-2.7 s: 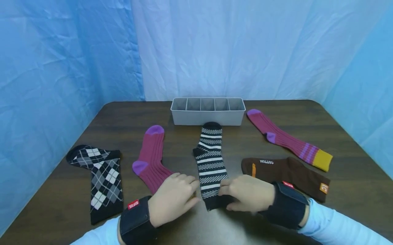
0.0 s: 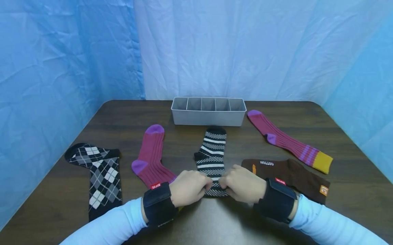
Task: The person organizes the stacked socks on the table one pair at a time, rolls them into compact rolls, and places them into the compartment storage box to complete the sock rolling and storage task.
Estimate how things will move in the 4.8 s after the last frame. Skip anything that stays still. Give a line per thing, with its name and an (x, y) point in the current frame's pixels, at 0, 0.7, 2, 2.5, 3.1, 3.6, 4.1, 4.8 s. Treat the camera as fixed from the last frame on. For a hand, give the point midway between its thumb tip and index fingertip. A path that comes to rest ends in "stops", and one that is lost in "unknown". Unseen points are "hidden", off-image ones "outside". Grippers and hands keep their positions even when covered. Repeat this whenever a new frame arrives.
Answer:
right hand: (225, 189) (222, 192) (221, 192) (222, 193) (219, 190) (221, 195) (220, 187) (217, 189)

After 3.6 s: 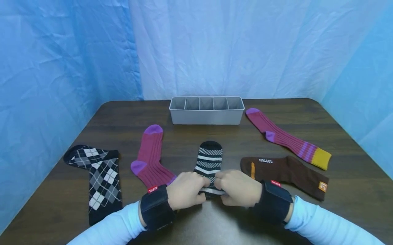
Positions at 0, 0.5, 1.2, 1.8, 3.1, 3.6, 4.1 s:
left hand: (203, 194) (203, 186) (203, 186) (201, 183) (204, 181) (204, 177) (205, 173)
right hand: (220, 193) (220, 186) (216, 187) (217, 184) (214, 178) (210, 179) (213, 175)

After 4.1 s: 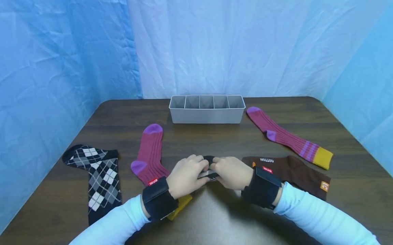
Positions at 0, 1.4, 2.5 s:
black and white striped socks: (209, 171) (208, 161) (199, 145)
left hand: (205, 174) (201, 158) (200, 150)
right hand: (214, 175) (209, 160) (203, 154)

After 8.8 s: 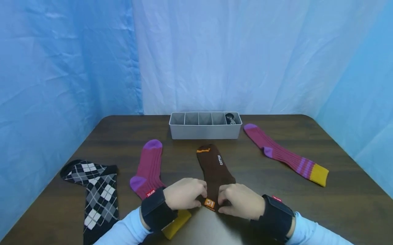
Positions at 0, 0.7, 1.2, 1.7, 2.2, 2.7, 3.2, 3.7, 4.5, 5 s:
brown socks with orange label: (217, 177) (218, 178) (215, 176) (215, 176) (212, 180) (213, 182) (213, 181) (213, 182) (215, 186) (215, 186)
left hand: (201, 202) (201, 204) (205, 198) (206, 200) (206, 199) (206, 202) (205, 195) (205, 193) (204, 198) (205, 196)
right hand: (218, 207) (224, 210) (223, 198) (223, 200) (221, 200) (222, 203) (222, 199) (220, 196) (222, 206) (219, 197)

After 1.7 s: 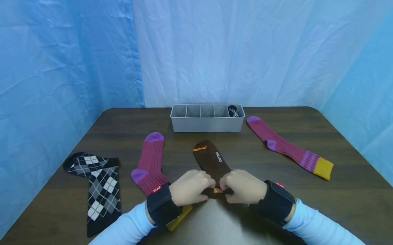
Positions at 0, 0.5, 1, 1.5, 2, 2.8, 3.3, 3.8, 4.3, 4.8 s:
brown socks with orange label: (217, 170) (213, 174) (215, 176) (215, 175) (214, 176) (217, 180) (216, 180) (215, 180) (214, 180) (214, 183)
left hand: (208, 194) (208, 193) (207, 196) (207, 189) (207, 187) (206, 192) (207, 190) (206, 185) (204, 190) (204, 190)
right hand: (224, 194) (223, 194) (223, 197) (224, 193) (222, 190) (223, 200) (220, 191) stops

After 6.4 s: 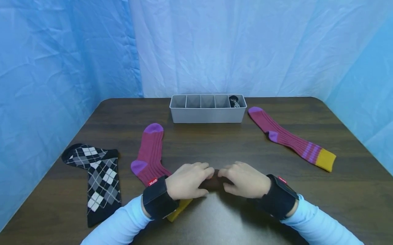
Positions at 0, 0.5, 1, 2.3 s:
brown socks with orange label: (215, 180) (214, 179) (214, 175) (210, 170)
left hand: (206, 185) (205, 175) (207, 170) (204, 170)
right hand: (221, 182) (218, 174) (219, 169) (212, 172)

